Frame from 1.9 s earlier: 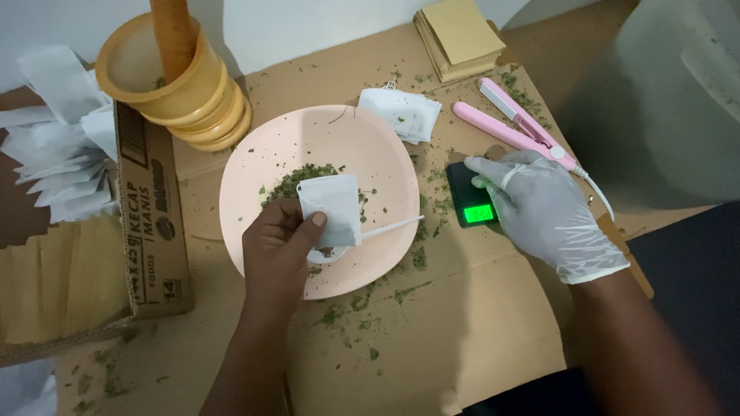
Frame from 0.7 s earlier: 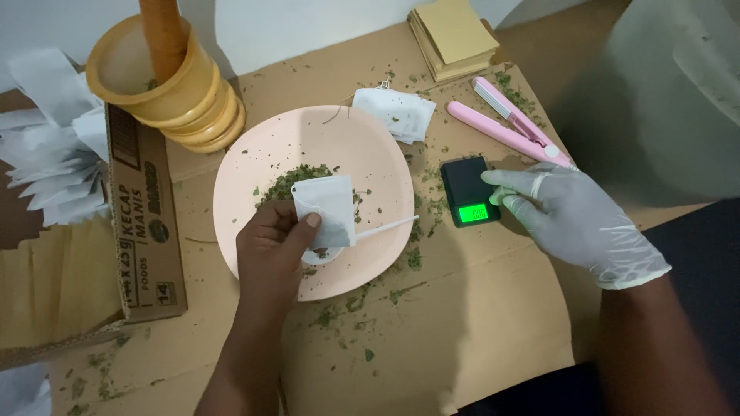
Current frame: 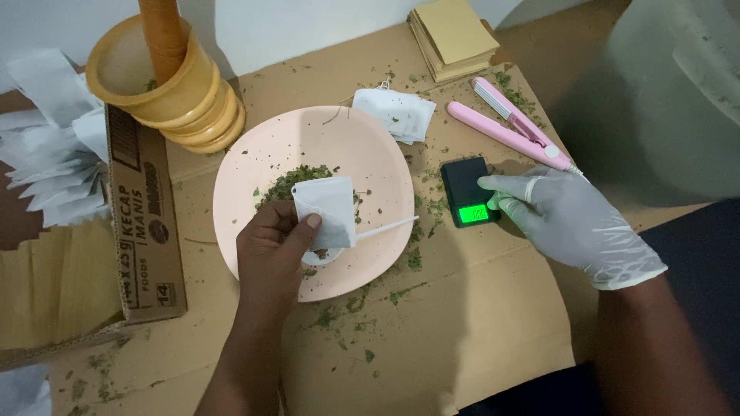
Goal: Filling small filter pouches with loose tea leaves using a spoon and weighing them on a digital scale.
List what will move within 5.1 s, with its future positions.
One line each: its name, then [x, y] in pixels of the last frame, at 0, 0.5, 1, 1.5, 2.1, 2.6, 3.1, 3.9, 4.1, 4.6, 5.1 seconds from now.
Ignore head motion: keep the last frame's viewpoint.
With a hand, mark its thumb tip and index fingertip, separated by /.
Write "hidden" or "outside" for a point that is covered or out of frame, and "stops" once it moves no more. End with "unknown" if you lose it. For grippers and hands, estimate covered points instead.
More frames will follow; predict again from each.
white filter pouch with tea leaves: [325, 213] [328, 212] [349, 221] [361, 220] [448, 163] [472, 168] stops
left hand: [313, 219]/[312, 206] [316, 221]/[314, 210] [335, 221]/[339, 221] [340, 229]/[343, 223] [326, 225]/[330, 215] stops
right hand: [501, 200]/[485, 180] [498, 199]/[479, 177] [385, 237]/[379, 200] [382, 230]/[383, 191] [465, 170]/[456, 115] [488, 172]/[483, 136] [489, 171]/[488, 136] [514, 153]/[500, 141] stops

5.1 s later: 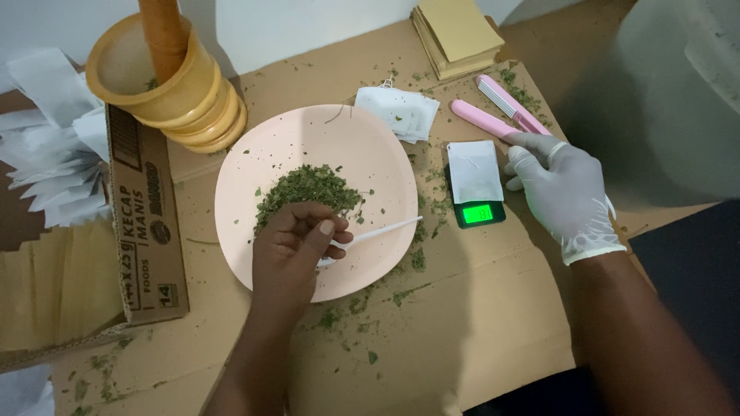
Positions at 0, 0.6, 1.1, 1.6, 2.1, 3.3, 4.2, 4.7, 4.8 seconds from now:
white filter pouch with tea leaves: [475, 172] [475, 172] [475, 172] [475, 172] [475, 172] [266, 202] [301, 211] [320, 217] [319, 217]
white plastic spoon: [364, 236] [364, 236] [364, 236] [364, 236] [364, 236] [364, 236] [382, 169] [379, 193] [377, 193]
left hand: [327, 225]/[331, 216] [328, 226]/[332, 216] [328, 225]/[332, 218] [323, 226]/[330, 214] [323, 225]/[329, 214] [257, 201]/[256, 193] [286, 212]/[288, 219] [302, 219]/[307, 212] [301, 217]/[308, 200]
right hand: [518, 150]/[501, 142] [518, 152]/[501, 142] [515, 152]/[501, 141] [505, 147]/[506, 126] [498, 150]/[502, 122] [359, 242]/[356, 211] [392, 175]/[392, 162] [381, 196]/[382, 188] [381, 199]/[381, 190]

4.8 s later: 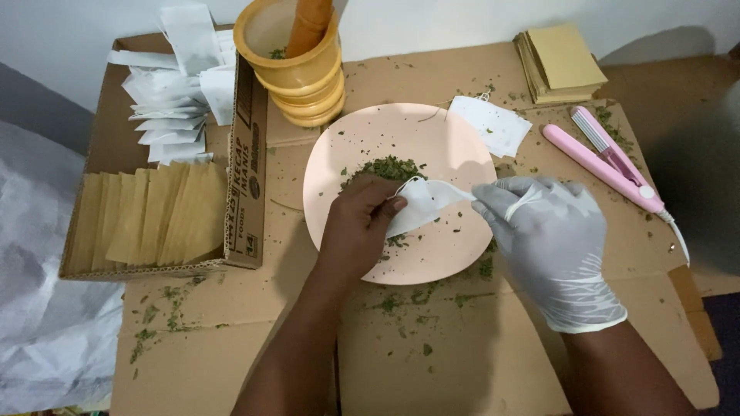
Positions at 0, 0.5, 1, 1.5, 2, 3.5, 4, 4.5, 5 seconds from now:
white filter pouch with tea leaves: [417, 203] [419, 194] [430, 201] [432, 201] [431, 202] [361, 154] [402, 174] [428, 194] [432, 191]
white plastic spoon: [466, 195] [472, 194] [470, 203] [471, 205] [472, 204] [450, 223] [438, 234] stops
left hand: [399, 200]/[408, 186] [400, 208]/[395, 163] [410, 212]/[404, 176] [409, 211]/[405, 176] [407, 210]/[405, 174] [356, 174]/[352, 159] [401, 199]/[389, 187] [429, 210]/[414, 180] [377, 189]/[398, 190]
right hand: [479, 199]/[481, 191] [485, 201]/[488, 192] [476, 206]/[478, 198] [477, 209]/[474, 198] [478, 207]/[477, 198] [466, 230]/[458, 218] [450, 218]/[455, 183] [445, 209]/[449, 194] [442, 210]/[450, 193]

